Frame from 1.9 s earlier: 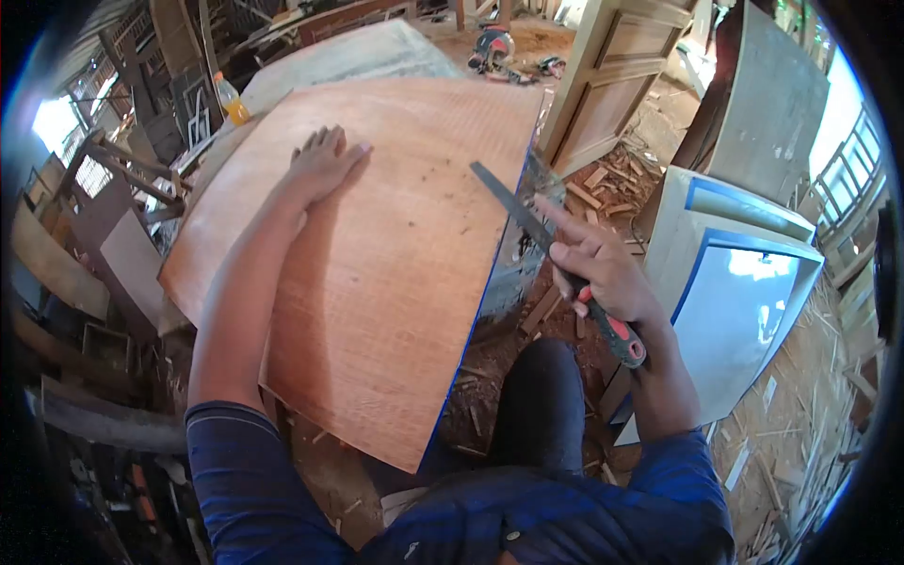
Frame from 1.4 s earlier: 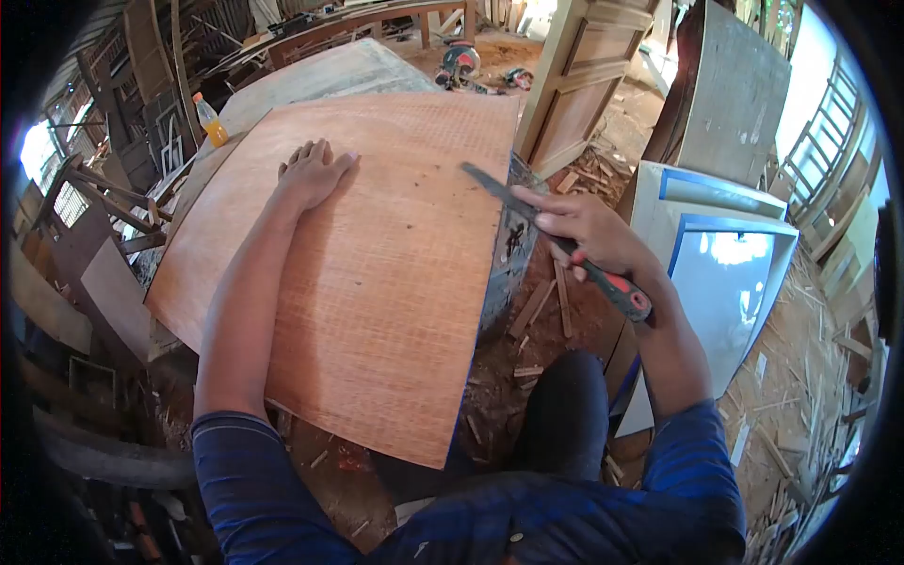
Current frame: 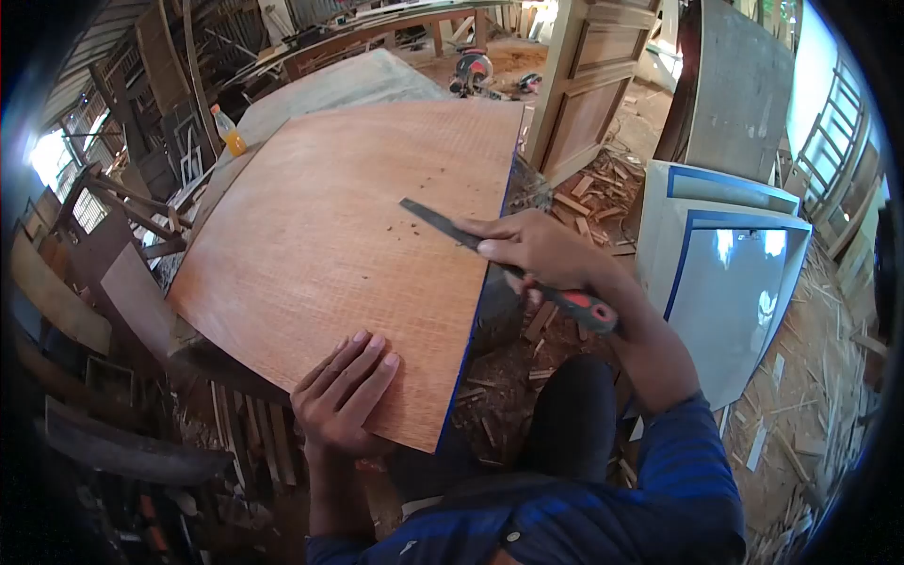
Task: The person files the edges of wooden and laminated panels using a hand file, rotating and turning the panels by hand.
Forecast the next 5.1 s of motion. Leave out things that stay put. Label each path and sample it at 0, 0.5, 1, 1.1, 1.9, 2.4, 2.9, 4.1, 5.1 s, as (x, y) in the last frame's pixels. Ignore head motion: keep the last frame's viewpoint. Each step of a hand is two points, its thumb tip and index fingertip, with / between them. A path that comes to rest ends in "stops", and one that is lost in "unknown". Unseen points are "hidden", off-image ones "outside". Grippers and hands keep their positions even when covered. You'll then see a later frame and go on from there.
hand file with red and black handle: (501, 260) (507, 265) (528, 279) (474, 305) (475, 305) (490, 308) (526, 306) (505, 336) (463, 381)
plywood panel with blue edge: (360, 247) (346, 239) (323, 239) (321, 242) (323, 250) (318, 257) (318, 263) (311, 270) (311, 279)
left hand: (392, 384)/(391, 355) (384, 394)/(386, 360) (385, 395)/(385, 357) (386, 395)/(383, 357) (386, 393)/(385, 355) (381, 394)/(375, 358) (381, 390)/(360, 341) (387, 390)/(343, 332) (386, 392)/(321, 327)
right hand: (487, 250)/(461, 226) (495, 258)/(468, 229) (517, 274)/(490, 246) (469, 303)/(446, 273) (473, 301)/(451, 271) (481, 308)/(461, 280) (521, 308)/(500, 276) (503, 343)/(482, 309) (454, 386)/(437, 343)

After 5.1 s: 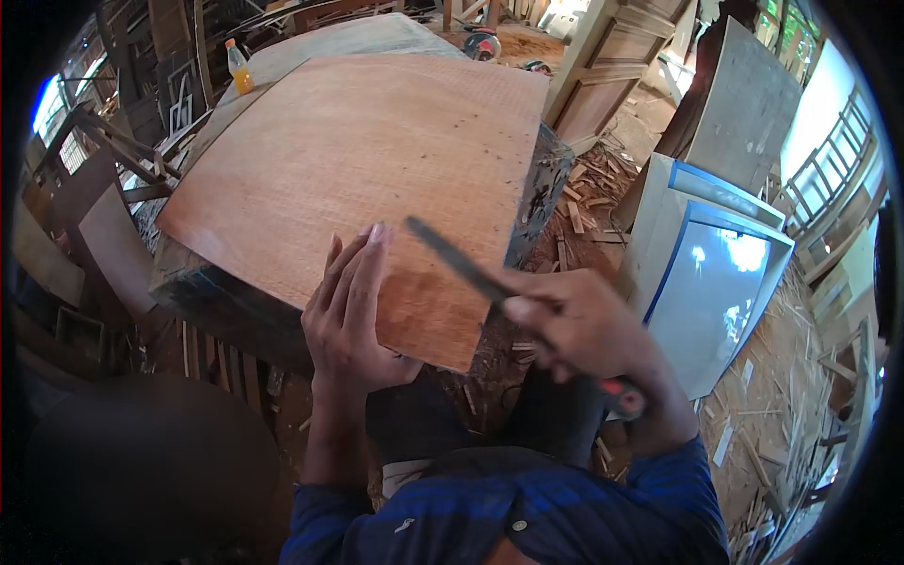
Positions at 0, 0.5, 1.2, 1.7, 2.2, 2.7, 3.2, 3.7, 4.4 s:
hand file with red and black handle: (516, 307) (496, 330) (472, 352) (468, 348) (618, 238) (552, 359) (550, 311) (508, 257) (528, 208)
plywood panel with blue edge: (370, 181) (364, 180) (373, 180) (377, 184) (376, 178) (397, 172) (393, 170) (401, 165) (400, 165)
left hand: (433, 315)/(380, 230) (434, 311)/(371, 222) (431, 308)/(358, 218) (436, 311)/(356, 220) (529, 451)/(520, 297) (417, 320)/(363, 235) (397, 308)/(309, 240) (406, 311)/(301, 241) (412, 311)/(289, 242)
right hand: (510, 309)/(488, 269) (490, 325)/(463, 285) (466, 351)/(440, 313) (456, 350)/(435, 306) (617, 270)/(613, 222) (598, 373)/(540, 355) (589, 329)/(527, 307) (533, 275)/(478, 257) (546, 230)/(505, 204)

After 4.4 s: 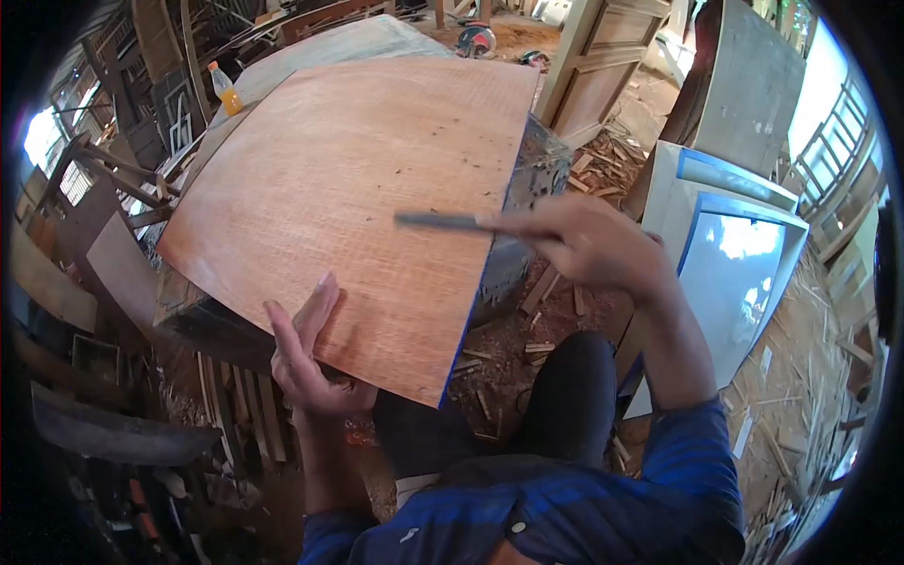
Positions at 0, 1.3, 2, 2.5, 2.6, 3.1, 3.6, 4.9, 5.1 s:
hand file with red and black handle: (516, 226) (552, 219) (559, 194) (540, 134) (532, 123) (638, 227) (648, 265) (597, 280) (593, 288)
plywood panel with blue edge: (364, 198) (368, 200) (367, 197) (395, 184) (399, 181) (378, 177) (369, 180) (390, 192) (390, 192)
left hand: (394, 348)/(261, 290) (384, 354)/(249, 296) (384, 362)/(248, 298) (408, 382)/(261, 294) (400, 375)/(270, 282) (453, 196)/(399, 151) (473, 140)/(428, 117) (490, 204)/(477, 135) (453, 148)/(438, 110)
right hand: (537, 248)/(490, 224) (565, 222)/(526, 200) (576, 211)/(541, 192) (548, 148)/(521, 131) (534, 130)/(511, 117) (641, 241)/(637, 214) (649, 280)/(648, 252) (606, 297)/(601, 263) (598, 309)/(594, 274)

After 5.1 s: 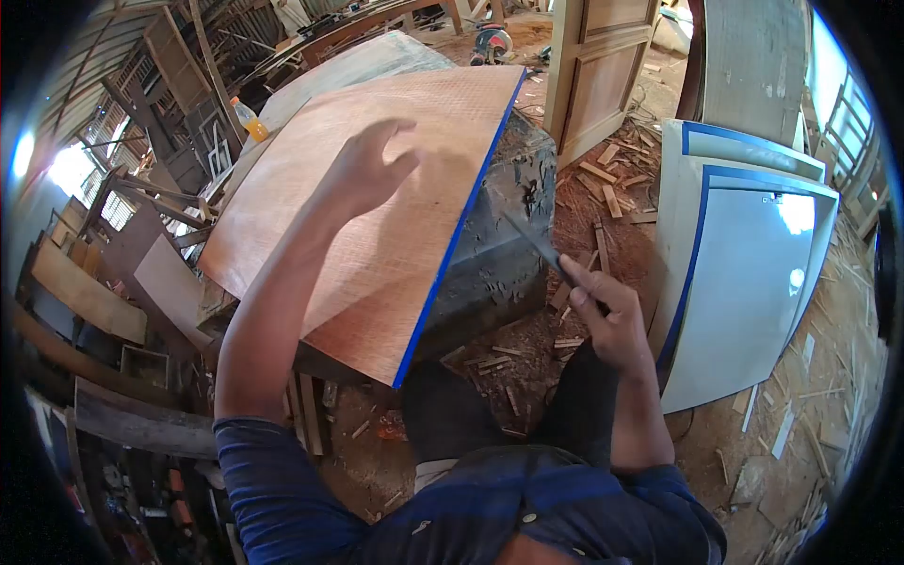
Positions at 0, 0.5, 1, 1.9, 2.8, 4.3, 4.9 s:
hand file with red and black handle: (565, 273) (537, 272) (484, 318) (468, 290) (498, 197) (544, 106) (510, 130)
plywood panel with blue edge: (362, 201) (362, 201) (364, 201) (359, 200) (373, 188) (400, 138) (373, 189)
left hand: (419, 155)/(407, 124) (469, 493)/(505, 394) (352, 328)/(320, 261) (358, 329)/(300, 257) (357, 324)/(299, 255) (536, 189)/(519, 122) (426, 126)/(406, 107)
right hand: (574, 294)/(564, 258) (545, 297)/(538, 259) (514, 341)/(453, 309) (496, 279)/(433, 251) (489, 209)/(465, 198) (547, 119)/(544, 97) (524, 142)/(501, 128)

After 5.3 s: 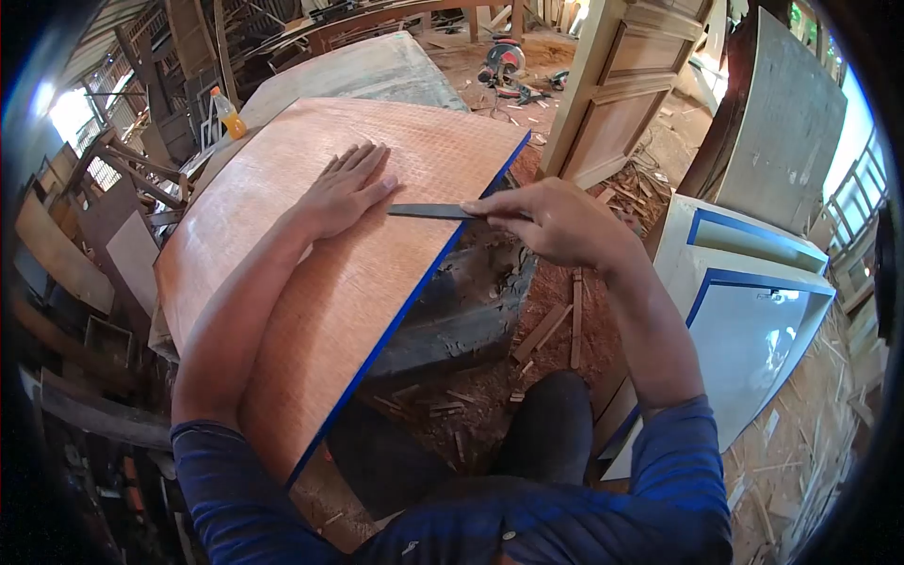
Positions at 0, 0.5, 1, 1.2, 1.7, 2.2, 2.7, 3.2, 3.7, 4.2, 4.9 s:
hand file with red and black handle: (487, 213) (537, 214) (493, 174) (497, 169) (531, 251) (532, 221) (501, 180) (541, 184) (511, 154) (542, 162) (532, 140)
right hand: (501, 228)/(477, 207) (547, 226)/(521, 209) (500, 187)/(478, 171) (506, 179)/(488, 160) (550, 265)/(519, 244) (531, 221)/(504, 206) (512, 188)/(491, 173) (545, 189)/(526, 175) (525, 164)/(511, 152) (545, 164)/(528, 150) (529, 152)/(516, 140)

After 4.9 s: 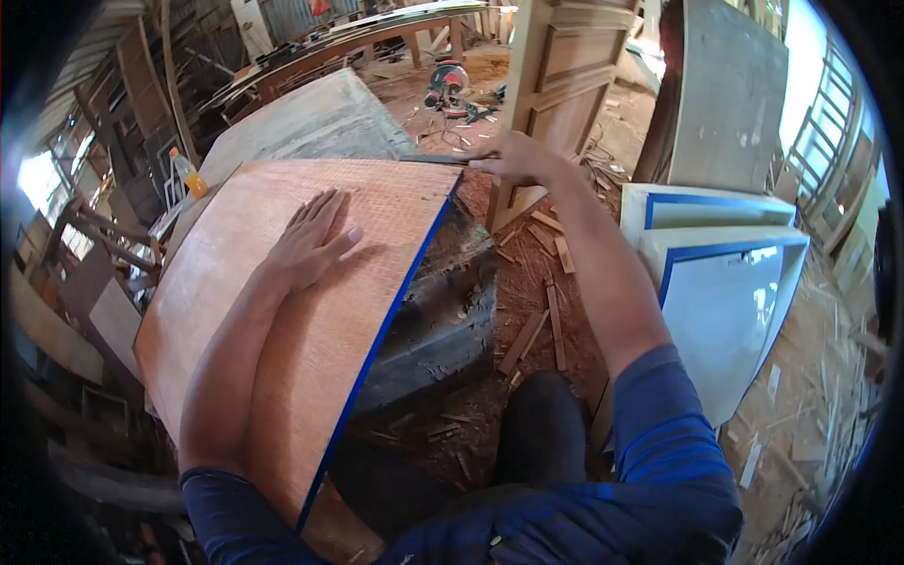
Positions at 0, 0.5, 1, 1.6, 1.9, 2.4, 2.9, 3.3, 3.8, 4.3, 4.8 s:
hand file with red and black handle: (473, 161) (589, 241) (605, 284) (585, 270) (555, 231) (499, 207) (507, 207) (506, 205) (574, 202) (509, 213) (484, 224)
plywood panel with blue edge: (290, 297) (286, 274) (294, 274) (297, 293) (303, 293) (304, 290) (307, 287) (309, 287) (305, 299) (307, 304) (298, 301)
left hand: (359, 236)/(338, 195) (443, 188)/(402, 185) (442, 211)/(428, 157) (493, 185)/(494, 169) (449, 206)/(433, 163) (460, 231)/(420, 146) (458, 236)/(418, 151) (464, 234)/(418, 151) (538, 284)/(532, 215) (368, 234)/(347, 193) (358, 223)/(341, 190)
right hand: (472, 173)/(458, 164) (594, 254)/(593, 226) (604, 303)/(604, 279) (588, 284)/(582, 256) (560, 236)/(544, 220) (501, 209)/(484, 198) (513, 212)/(498, 202) (504, 207)/(486, 197) (577, 211)/(569, 191) (515, 232)/(500, 218) (485, 232)/(478, 221)

